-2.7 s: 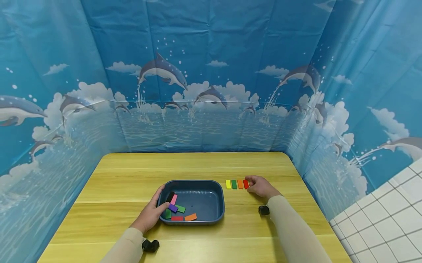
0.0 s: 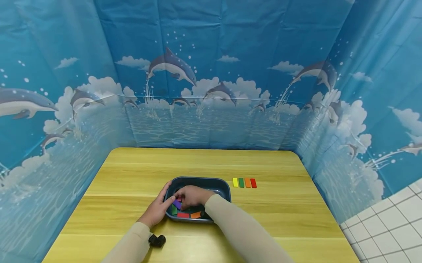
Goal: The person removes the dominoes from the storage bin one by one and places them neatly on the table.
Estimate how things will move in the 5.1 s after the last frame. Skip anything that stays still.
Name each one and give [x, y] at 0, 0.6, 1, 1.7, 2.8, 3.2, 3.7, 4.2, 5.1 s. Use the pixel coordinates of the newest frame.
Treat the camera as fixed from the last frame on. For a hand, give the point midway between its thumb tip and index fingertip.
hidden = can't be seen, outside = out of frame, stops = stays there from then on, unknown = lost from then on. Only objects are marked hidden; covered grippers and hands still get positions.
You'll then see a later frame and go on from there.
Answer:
purple domino: [177, 205] [177, 205] [178, 204] [212, 177] [260, 183] stops
right hand: [183, 204] [183, 205] [184, 204] [217, 178] [267, 184] [267, 184] [267, 184] [267, 184] [240, 173]

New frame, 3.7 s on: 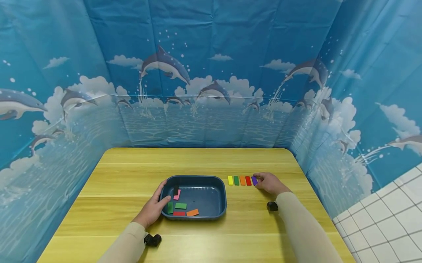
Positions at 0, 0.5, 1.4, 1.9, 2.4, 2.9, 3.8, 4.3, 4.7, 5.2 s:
black domino: [175, 190] [175, 190] [175, 190] [175, 190] [175, 190] [176, 190] [175, 193] [177, 191] [196, 173] [233, 179]
right hand: [261, 181] [262, 181] [235, 171] [192, 187] [184, 190] [182, 192] [184, 195] [187, 193] [206, 176] [241, 183]

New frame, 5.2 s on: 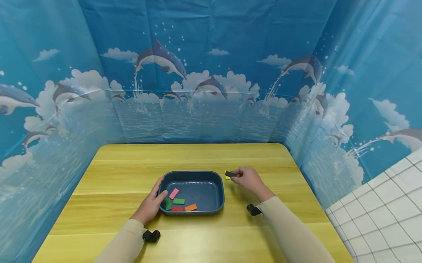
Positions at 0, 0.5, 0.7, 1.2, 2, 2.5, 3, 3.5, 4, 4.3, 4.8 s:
black domino: [230, 174] [231, 185] stops
right hand: [238, 178] [239, 189] [240, 191] [238, 190] [236, 189] [235, 187] [235, 187] [230, 175] [192, 186] [186, 191] [183, 193]

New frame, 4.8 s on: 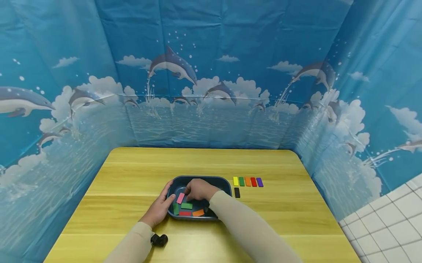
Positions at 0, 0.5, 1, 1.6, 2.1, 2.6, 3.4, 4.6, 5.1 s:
pink domino: [181, 198] [180, 198] [180, 198] [180, 197] [181, 197] [192, 182] [246, 186] [244, 193] [245, 193]
right hand: [191, 198] [187, 198] [186, 197] [186, 197] [187, 197] [198, 183] [252, 187] [250, 194] [250, 193]

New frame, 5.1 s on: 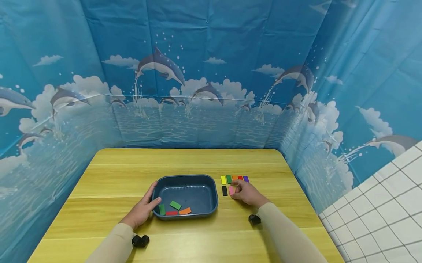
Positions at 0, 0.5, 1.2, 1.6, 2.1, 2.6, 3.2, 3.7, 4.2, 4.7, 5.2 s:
right hand: [237, 190] [236, 189] [237, 189] [238, 191] [238, 188] [205, 176] [180, 197] [179, 201] [178, 203] [178, 204] [180, 198]

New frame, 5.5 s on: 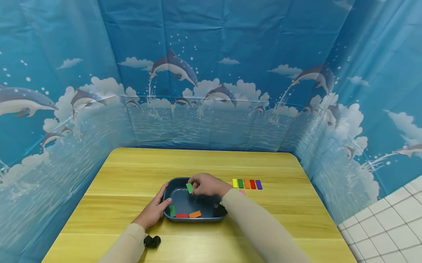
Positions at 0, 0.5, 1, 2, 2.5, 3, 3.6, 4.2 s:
green domino: [190, 188] [226, 176] [251, 191] [250, 195] [250, 195] [250, 195] [250, 195] hidden
right hand: [197, 188] [233, 176] [258, 191] [257, 196] [256, 196] [257, 196] [254, 185] [208, 192]

